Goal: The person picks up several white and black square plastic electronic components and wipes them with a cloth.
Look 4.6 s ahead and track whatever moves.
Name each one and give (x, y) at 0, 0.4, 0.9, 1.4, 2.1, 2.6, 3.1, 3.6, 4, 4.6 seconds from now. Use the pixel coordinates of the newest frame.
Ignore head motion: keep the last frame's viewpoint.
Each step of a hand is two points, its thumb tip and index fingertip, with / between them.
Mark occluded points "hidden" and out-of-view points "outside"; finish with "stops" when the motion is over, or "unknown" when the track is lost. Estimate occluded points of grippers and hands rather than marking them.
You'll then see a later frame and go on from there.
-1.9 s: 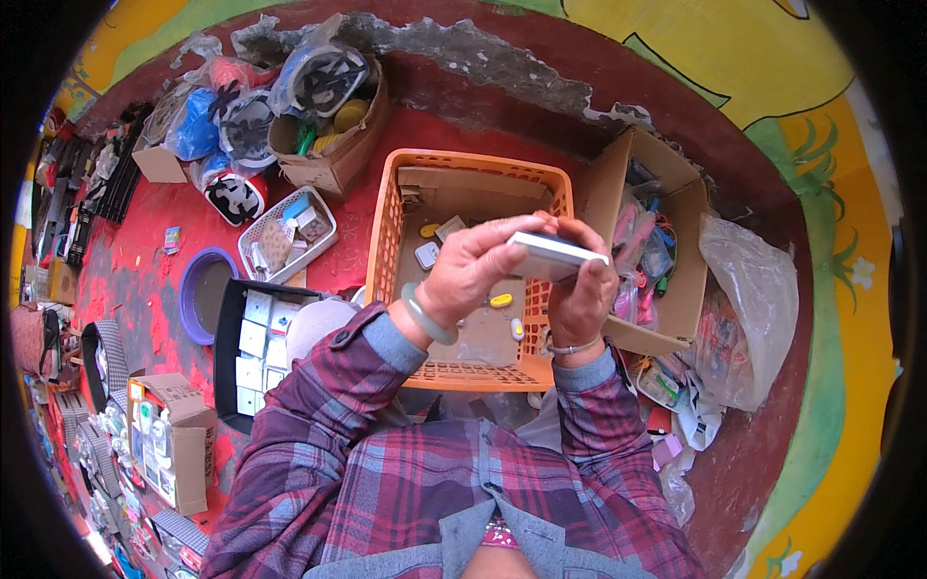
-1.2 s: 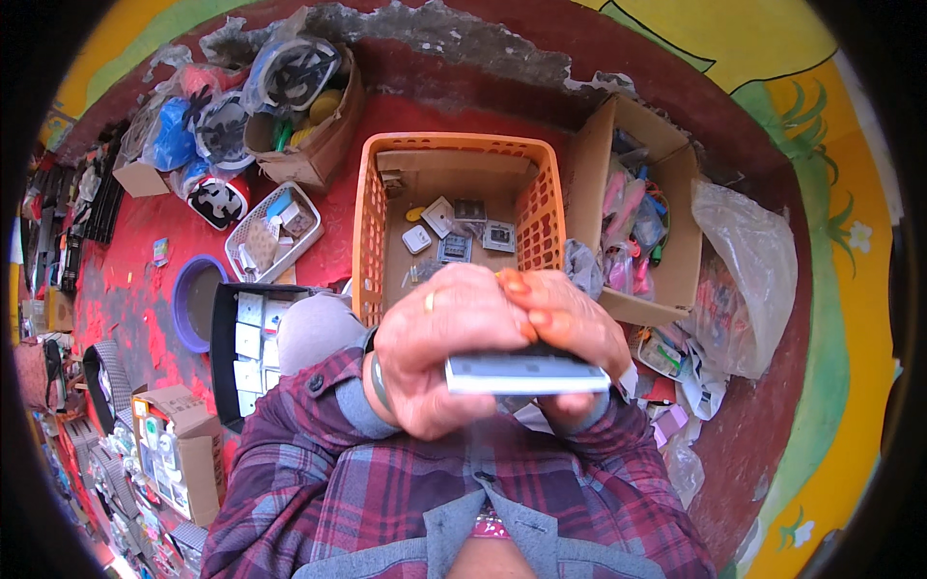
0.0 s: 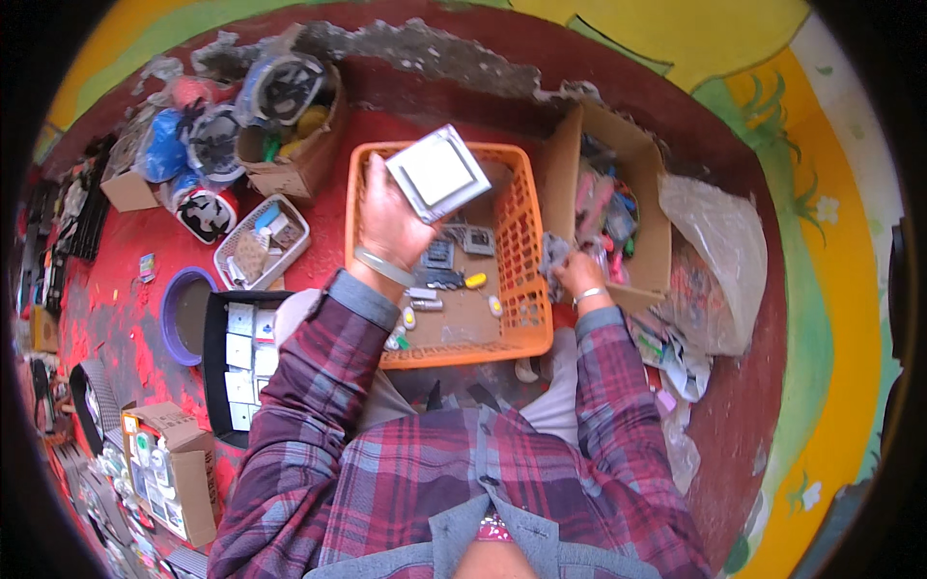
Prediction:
white square light switch with black back: (437, 174) (444, 177) (452, 197) hidden hidden (468, 216) (462, 207) (438, 189) (463, 208) (460, 195)
gray cloth: (555, 261) (557, 264) (597, 210) (442, 214) (443, 208) (494, 215) (473, 215) (535, 191) (484, 183) (483, 192)
left hand: (375, 153)/(436, 136) (386, 154)/(445, 140) (391, 168)/(456, 160) (416, 181)/(463, 172) (434, 189)/(480, 184) (440, 176)/(495, 179) (435, 174)/(488, 181) (382, 156)/(450, 148) (445, 180)/(479, 170) (415, 163)/(469, 156)
right hand: (553, 269)/(567, 265) (555, 265)/(566, 263) (670, 216)/(645, 181) (440, 236)/(437, 194) (437, 240)/(439, 188) (479, 201)/(493, 164) (493, 190)/(493, 165) (578, 176)/(550, 161) (482, 204)/(491, 170) (488, 204)/(488, 176)

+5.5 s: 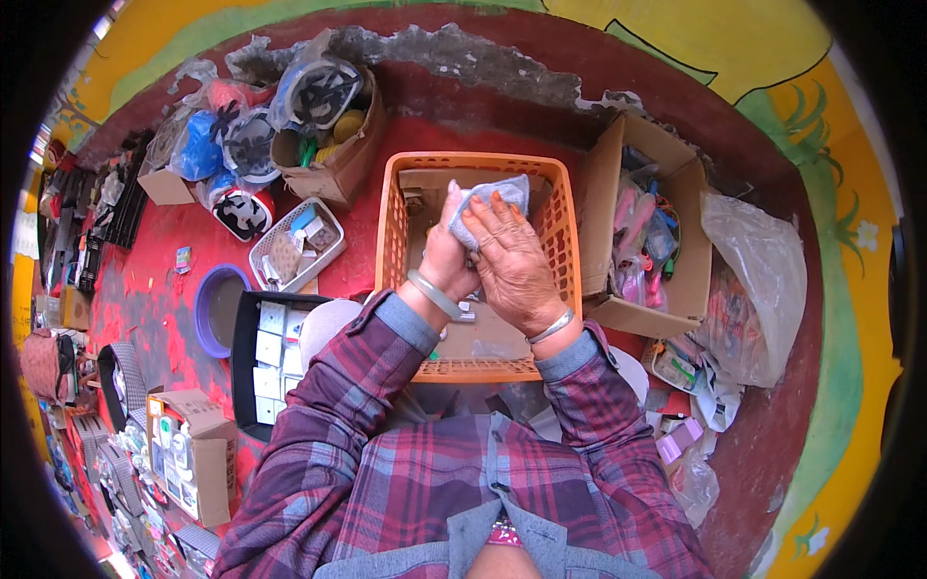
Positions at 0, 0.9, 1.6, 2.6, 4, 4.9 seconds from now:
white square light switch with black back: hidden (460, 195) (511, 234) (483, 212) (463, 192) (469, 198)
gray cloth: (487, 207) (552, 224) (542, 246) (561, 240) (639, 245) (552, 265)
left hand: (444, 185)/(501, 194) (433, 171)/(466, 159) (519, 232)/(537, 212) (429, 172)/(488, 176) (398, 162)/(454, 148) (410, 164)/(471, 154)
right hand: (478, 249)/(465, 215) (588, 216)/(567, 194) (543, 222)/(548, 201) (572, 210)/(573, 194) (669, 221)/(653, 203) (562, 238)/(563, 244)

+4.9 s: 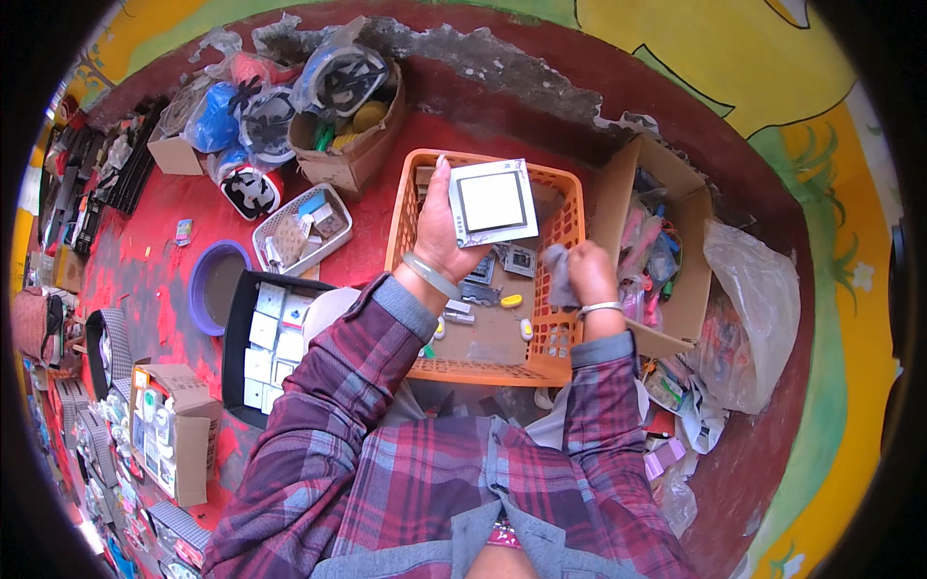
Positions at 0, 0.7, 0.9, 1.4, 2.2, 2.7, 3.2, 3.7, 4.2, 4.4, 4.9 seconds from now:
white square light switch with black back: (492, 201) (493, 206) (491, 204) (545, 228) (519, 291) (534, 220) (540, 244) (529, 268) (528, 211) (550, 247) (550, 215)
gray cloth: (559, 275) (586, 247) (590, 244) (562, 256) (562, 256) (575, 258) (586, 251) (564, 256) (584, 247) (592, 260) (591, 254)
left hand: (438, 161)/(499, 158) (444, 161)/(499, 158) (439, 159)/(504, 162) (534, 234)/(540, 209) (534, 212)/(541, 231) (534, 223)/(536, 206) (540, 252)/(547, 227) (531, 282)/(532, 258) (520, 230)/(529, 190) (513, 250)/(561, 242) (540, 234)/(540, 222)
right hand: (571, 250)/(571, 256) (555, 237)/(556, 210) (551, 243)/(560, 212) (517, 241)/(536, 211) (543, 233)/(546, 210) (537, 236)/(542, 220) (562, 247)/(560, 214) (535, 244)/(532, 228) (543, 243)/(552, 222) (534, 265)/(557, 214) (587, 218)/(577, 205)

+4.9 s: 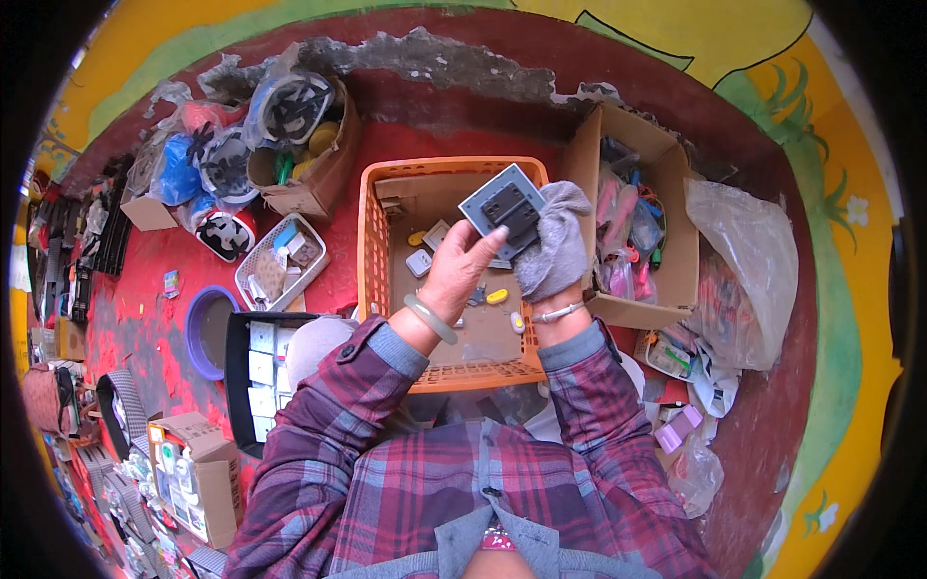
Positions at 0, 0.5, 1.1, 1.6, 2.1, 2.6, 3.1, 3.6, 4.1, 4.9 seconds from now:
white square light switch with black back: (505, 210) (494, 217) (498, 296) (481, 233) (483, 225) (474, 222) (504, 225) (481, 242) (455, 223) (474, 230)
gray cloth: (556, 242) (553, 239) (524, 257) (549, 251) (535, 247) (522, 236) (560, 237) (534, 237) (500, 260) (523, 241)
left hand: (497, 232)/(498, 218) (493, 231)/(481, 207) (502, 299)/(504, 259) (478, 237)/(473, 218) (482, 231)/(475, 212) (472, 226)/(469, 208) (477, 215)/(493, 207) (470, 216)/(487, 211) (438, 203)/(450, 196) (451, 201)/(489, 203)
right hand: (545, 205)/(533, 193) (512, 233)/(512, 206) (507, 258)/(499, 243) (517, 245)/(509, 217) (519, 203)/(500, 185) (484, 219)/(484, 190) (514, 231)/(517, 189) (503, 228)/(495, 207) (501, 208)/(470, 203) (489, 232)/(498, 208)

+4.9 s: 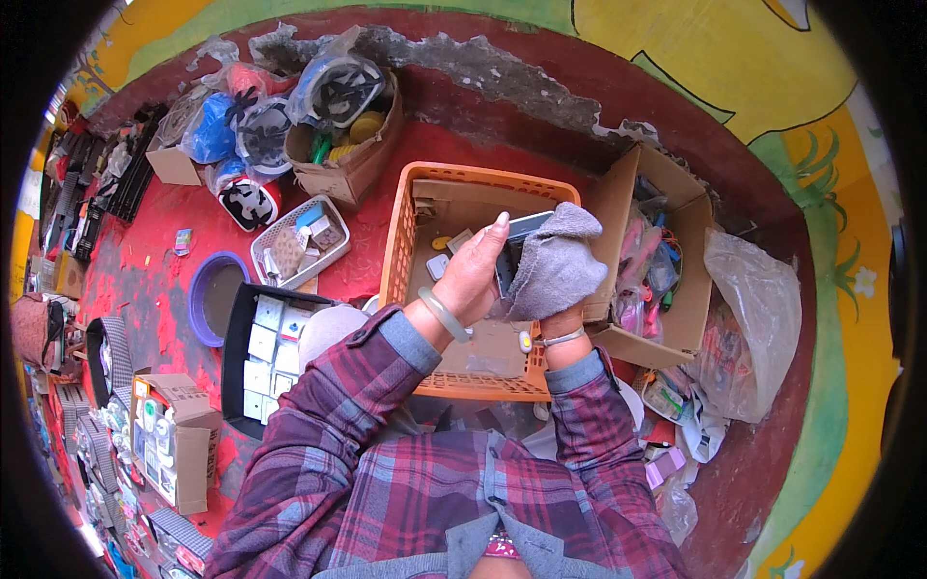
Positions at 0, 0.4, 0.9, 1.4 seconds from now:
white square light switch with black back: (519, 246) (524, 247) (497, 221) (504, 271)
gray cloth: (558, 265) (581, 263) (562, 267) (522, 274)
left hand: (503, 214)/(537, 222) (489, 208)/(531, 216) (458, 192)/(501, 191) (498, 217)/(530, 230)
right hand: (527, 249)/(539, 229) (559, 247)/(557, 236) (582, 255)/(579, 230) (517, 273)/(518, 238)

